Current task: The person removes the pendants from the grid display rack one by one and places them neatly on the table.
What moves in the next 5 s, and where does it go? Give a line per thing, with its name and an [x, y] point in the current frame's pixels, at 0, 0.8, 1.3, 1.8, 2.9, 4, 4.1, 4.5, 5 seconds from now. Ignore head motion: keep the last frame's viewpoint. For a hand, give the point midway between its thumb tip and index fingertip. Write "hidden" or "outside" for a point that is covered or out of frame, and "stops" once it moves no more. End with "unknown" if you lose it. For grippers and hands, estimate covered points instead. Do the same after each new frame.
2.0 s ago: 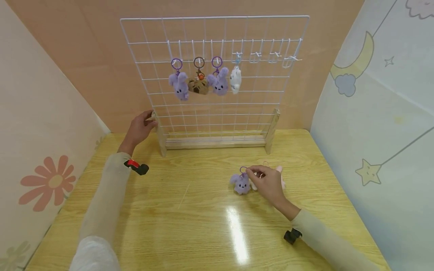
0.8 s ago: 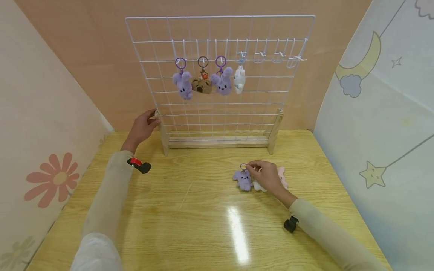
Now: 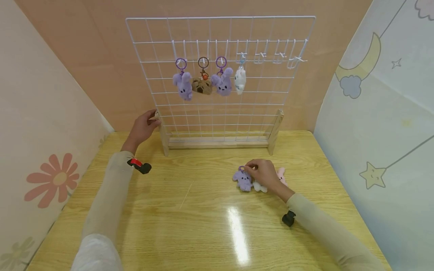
right hand: [248, 169] [250, 137] [254, 109] [252, 84] [243, 63] [246, 61] [247, 61] [247, 62] [248, 70]

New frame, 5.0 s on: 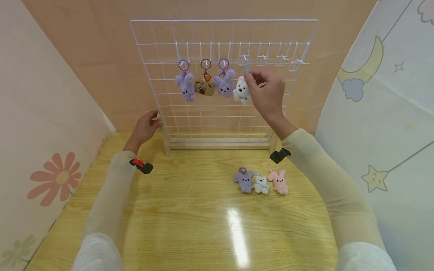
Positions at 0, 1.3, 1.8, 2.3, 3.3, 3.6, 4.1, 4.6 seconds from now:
white plush bear keychain: [241, 90] [234, 127] [230, 142] [228, 155] [226, 176] [226, 182] [227, 186] [226, 185]
right hand: [250, 72] [239, 116] [235, 131] [233, 145] [229, 169] [228, 175] stops

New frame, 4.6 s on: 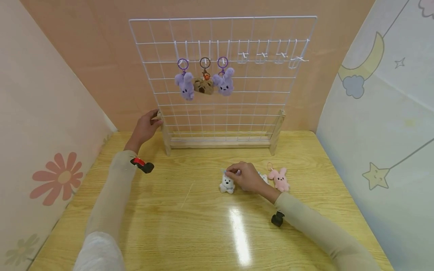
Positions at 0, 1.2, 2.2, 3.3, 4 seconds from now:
right hand: [228, 175] [228, 172] [232, 141] [238, 82] [232, 62]

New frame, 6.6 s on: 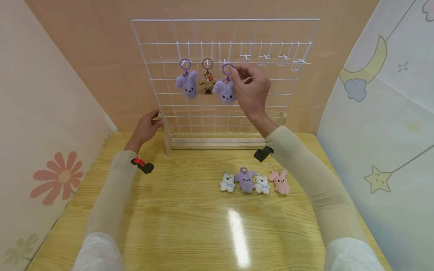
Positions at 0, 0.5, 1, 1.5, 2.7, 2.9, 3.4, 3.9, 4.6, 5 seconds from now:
purple plush bunny keychain: [227, 92] [222, 107] [217, 125] [216, 138] [212, 166] [211, 170] [210, 180] [213, 188] [213, 187] [213, 184]
right hand: [236, 66] [229, 85] [224, 106] [221, 122] [216, 153] [216, 158] [215, 169] [216, 178] [217, 174] [217, 170]

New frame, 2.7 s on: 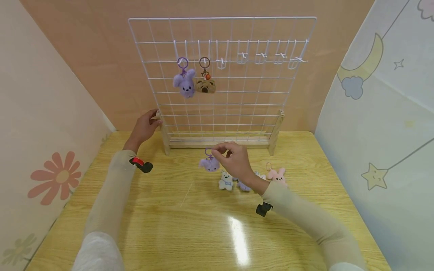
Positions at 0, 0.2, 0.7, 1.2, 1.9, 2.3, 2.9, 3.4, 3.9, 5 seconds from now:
purple plush bunny keychain: [210, 164] [209, 169] [208, 178] [211, 186] [212, 185] [212, 182] [211, 179] [211, 177] stops
right hand: [214, 151] [214, 156] [213, 167] [214, 176] [216, 172] [215, 168] [215, 166] [216, 165] [215, 166] [219, 135]

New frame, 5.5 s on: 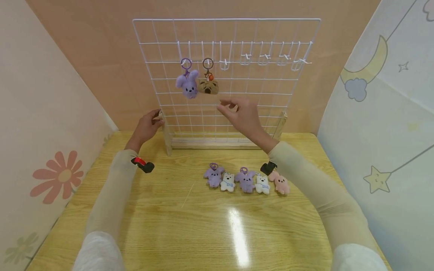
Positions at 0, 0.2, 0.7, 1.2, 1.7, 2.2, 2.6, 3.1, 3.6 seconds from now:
right hand: [221, 103] [220, 89] [217, 71] [214, 65] [213, 63] [213, 62] [214, 62] [214, 65] [215, 69]

